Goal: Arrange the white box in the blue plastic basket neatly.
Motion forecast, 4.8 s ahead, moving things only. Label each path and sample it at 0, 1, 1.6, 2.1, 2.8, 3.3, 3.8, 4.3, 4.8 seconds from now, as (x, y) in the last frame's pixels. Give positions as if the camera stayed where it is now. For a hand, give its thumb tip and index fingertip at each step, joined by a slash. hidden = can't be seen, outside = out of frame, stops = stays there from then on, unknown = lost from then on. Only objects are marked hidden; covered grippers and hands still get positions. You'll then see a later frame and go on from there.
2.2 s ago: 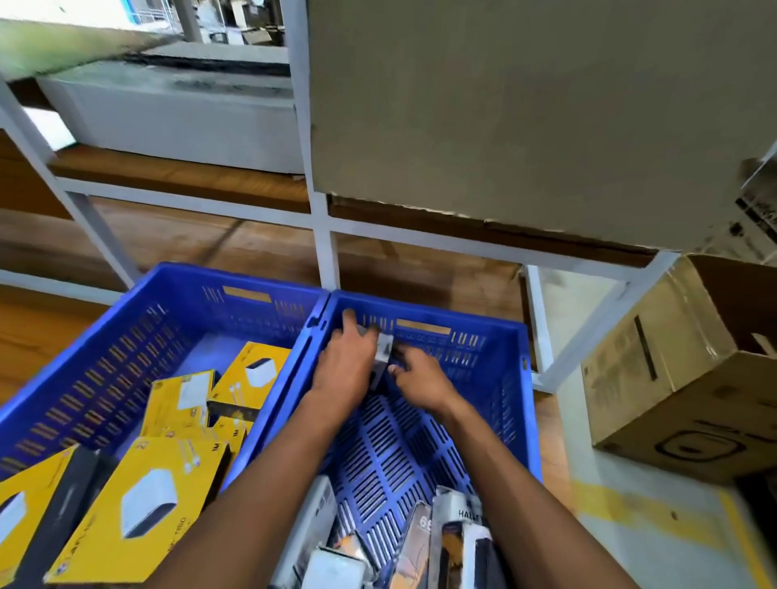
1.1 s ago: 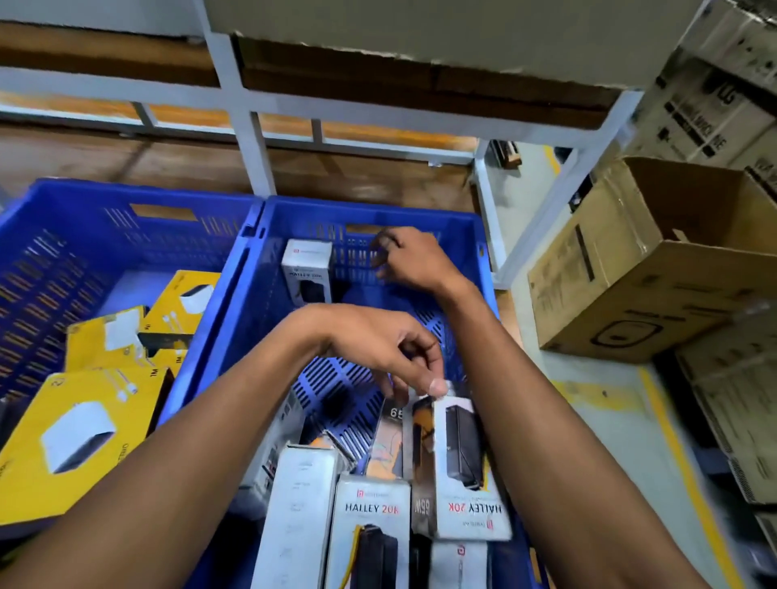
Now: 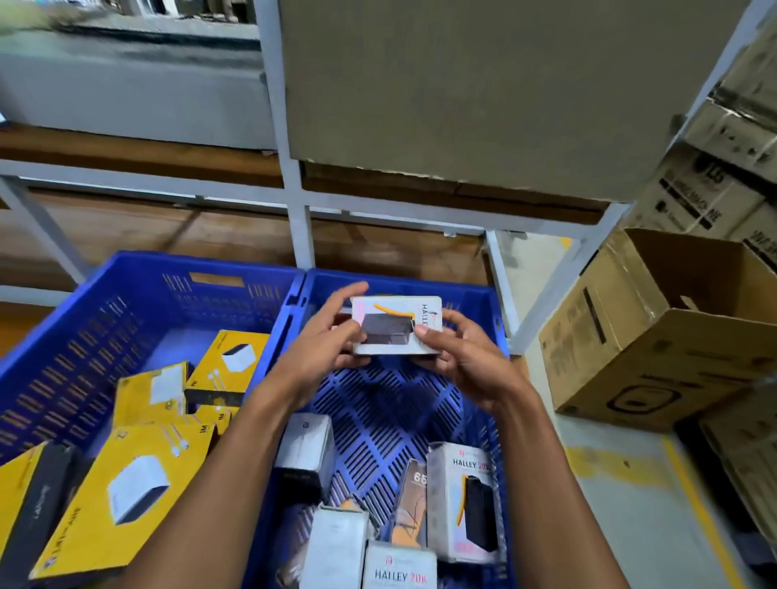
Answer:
white Halley 20K box: (396, 325) (387, 341) (376, 341) (373, 342) (366, 331) (376, 354) stops
white Halley 20K box: (305, 454) (305, 454) (305, 454) (305, 454) (336, 398) (393, 325) (401, 322) (419, 346) (420, 338)
left hand: (359, 334)/(372, 288) (358, 346)/(368, 317) (353, 359)/(355, 330) (342, 335)/(359, 315) (332, 318)/(353, 307) (389, 329)/(378, 302) (395, 353)/(396, 328) (359, 354)/(383, 326) (366, 350)/(382, 335)
right hand: (420, 329)/(420, 316) (392, 346)/(396, 306) (403, 349)/(393, 320) (380, 365)/(397, 333) (346, 362)/(364, 345) (443, 289)/(406, 308) (411, 301)/(423, 289) (424, 328)/(420, 299) (434, 344)/(431, 309)

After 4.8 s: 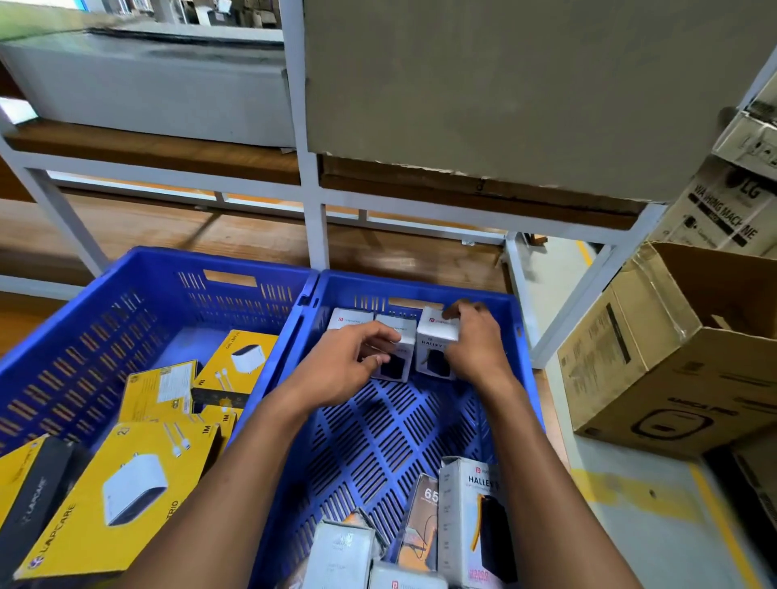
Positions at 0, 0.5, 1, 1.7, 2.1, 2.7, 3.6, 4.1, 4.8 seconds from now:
white Halley 20K box: (471, 522) (471, 522) (471, 522) (497, 563) (492, 560) (419, 466) (418, 433) (422, 419) (377, 395)
left hand: (380, 355)/(396, 340) (376, 358)/(394, 346) (375, 389)/(385, 346) (490, 513)/(463, 478) (479, 482)/(460, 436) (375, 378)/(390, 375) (415, 390)/(393, 367) (424, 387)/(405, 360) (363, 404)/(373, 349)
right hand: (451, 352)/(449, 316) (446, 352)/(451, 318) (446, 357)/(467, 323) (477, 373)/(460, 369) (505, 374)/(482, 375) (402, 454)/(434, 369) (389, 463)/(431, 368) (388, 444)/(437, 355) (403, 409)/(392, 361)

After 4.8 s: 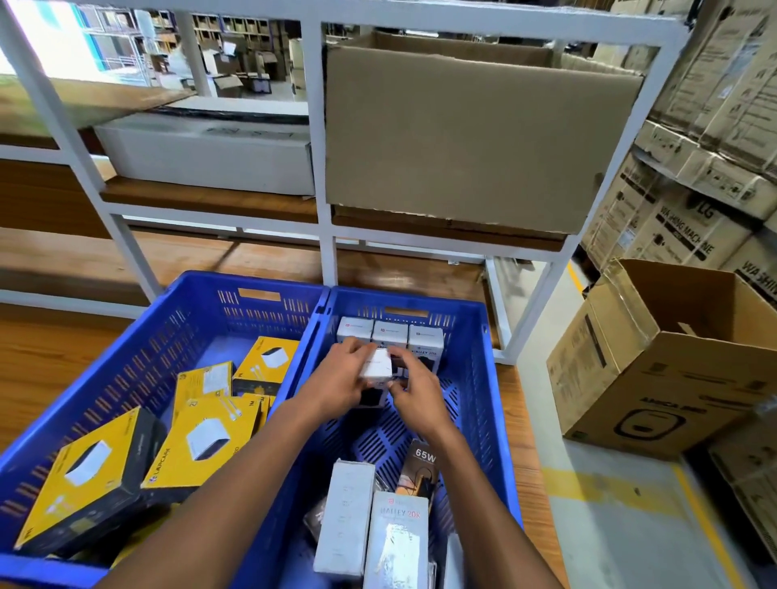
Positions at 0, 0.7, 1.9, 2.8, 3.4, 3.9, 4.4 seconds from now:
white Halley 20K box: (376, 372) (348, 351) (346, 359) stops
white Halley 20K box: (345, 519) (345, 519) (347, 517) (343, 539) (330, 534) (385, 407) (398, 384)
left hand: (366, 385)/(373, 344) (350, 375)/(353, 361) (354, 403)/(359, 395) (349, 400)/(366, 394) (354, 398)/(370, 391) (364, 358)/(374, 364) (377, 386)/(380, 368)
right hand: (396, 387)/(387, 352) (378, 390)/(364, 356) (336, 483)/(350, 429) (327, 523)/(307, 492) (356, 545)/(329, 496) (390, 393)/(396, 404) (417, 400)/(429, 378)

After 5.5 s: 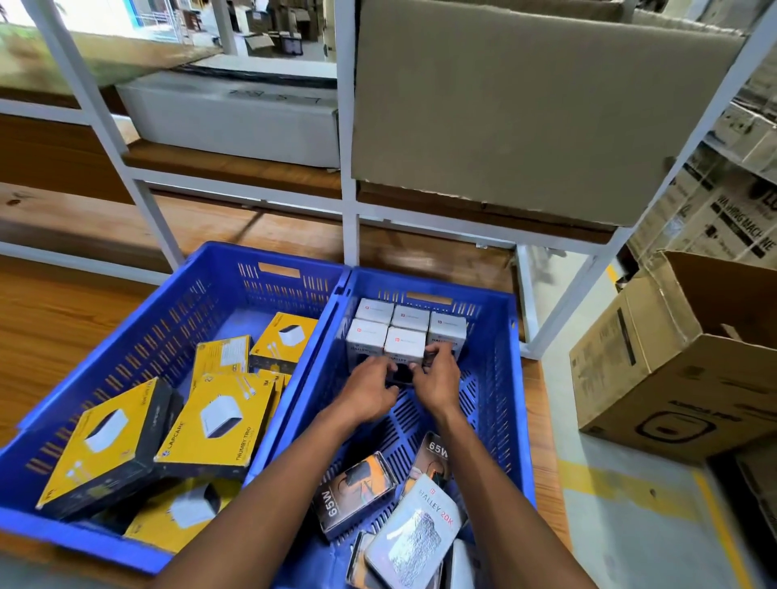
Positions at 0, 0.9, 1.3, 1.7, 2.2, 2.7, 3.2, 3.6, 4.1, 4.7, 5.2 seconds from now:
white Halley 20K box: (431, 459) (431, 459) (447, 457) (438, 425) (433, 368) (439, 361) (452, 370) (440, 355) (440, 368) (442, 360) (443, 362)
left hand: (396, 387)/(393, 367) (427, 429)/(422, 418) (462, 482)/(447, 440) (428, 402)/(436, 389) (410, 354)/(414, 343) (410, 347)/(436, 392) (444, 385)/(436, 368) (431, 361)/(413, 322) (435, 380)/(428, 331) (395, 361)/(402, 335) (400, 381)/(402, 373)
right hand: (414, 366)/(425, 354) (450, 375)/(433, 363) (444, 399)/(443, 410) (460, 357)/(449, 388) (469, 335)/(453, 346) (448, 343)/(445, 340) (476, 326)/(455, 357) (471, 371)/(475, 313) (438, 384)/(450, 340) (454, 366)/(458, 343) (437, 388)/(465, 368)

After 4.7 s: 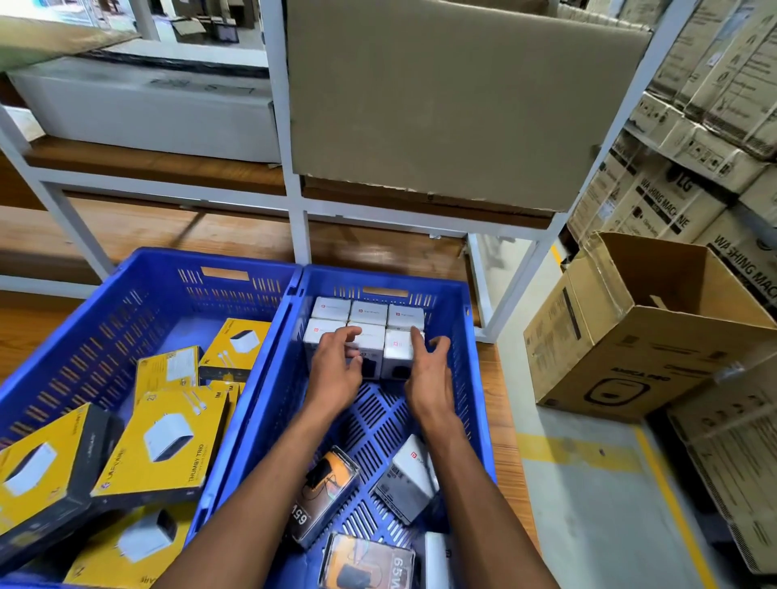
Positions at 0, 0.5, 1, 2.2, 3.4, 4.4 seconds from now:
white Halley 20K box: (401, 352) (403, 354) (403, 352) (404, 367) stops
white Halley 20K box: (407, 481) (407, 481) (407, 481) (365, 404) (377, 386) (354, 397)
left hand: (354, 357)/(360, 331) (362, 378)/(363, 369) (362, 383)/(362, 365) (357, 367)/(345, 358) (401, 416)/(349, 330) (324, 401)/(322, 375)
right hand: (413, 357)/(416, 334) (398, 380)/(425, 358) (400, 388)/(419, 370) (368, 392)/(393, 365) (402, 369)/(387, 363) (361, 400)/(367, 356)

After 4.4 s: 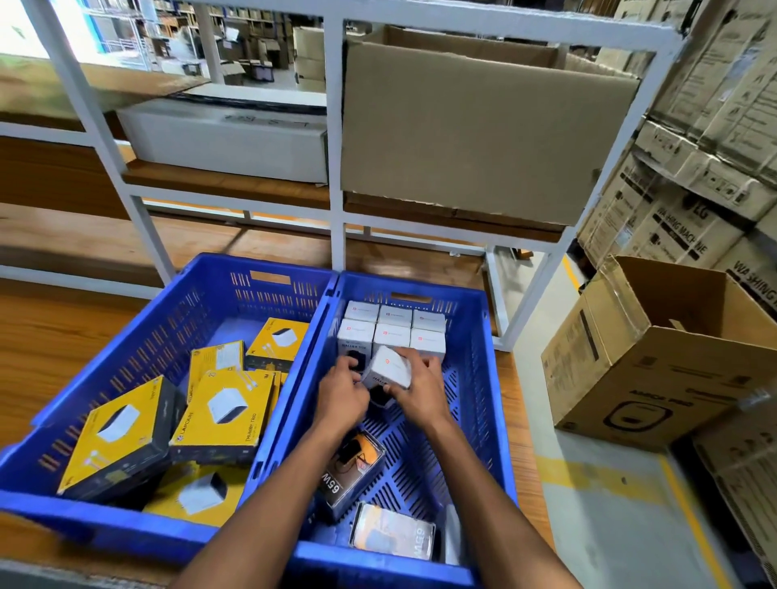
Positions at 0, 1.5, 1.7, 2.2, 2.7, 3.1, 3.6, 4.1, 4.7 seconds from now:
white Halley 20K box: (387, 374) (352, 365) stops
white Halley 20K box: (350, 471) (347, 479) (351, 476) (386, 379) (397, 381) (397, 383) (387, 372) stops
left hand: (356, 388)/(354, 366) (394, 457)/(379, 418) (383, 462)/(375, 427) (364, 375)/(372, 371) (390, 408)/(381, 382) (385, 400)/(371, 390) (384, 399)/(375, 385) (399, 422)/(376, 381) (399, 459)/(406, 452)
right hand: (389, 388)/(395, 350) (420, 427)/(415, 425) (426, 432)/(419, 434) (424, 369)/(409, 382) (421, 376)/(419, 359) (409, 382)/(418, 358) (400, 399)/(408, 374) (406, 417)/(401, 374) (426, 404)/(423, 382)

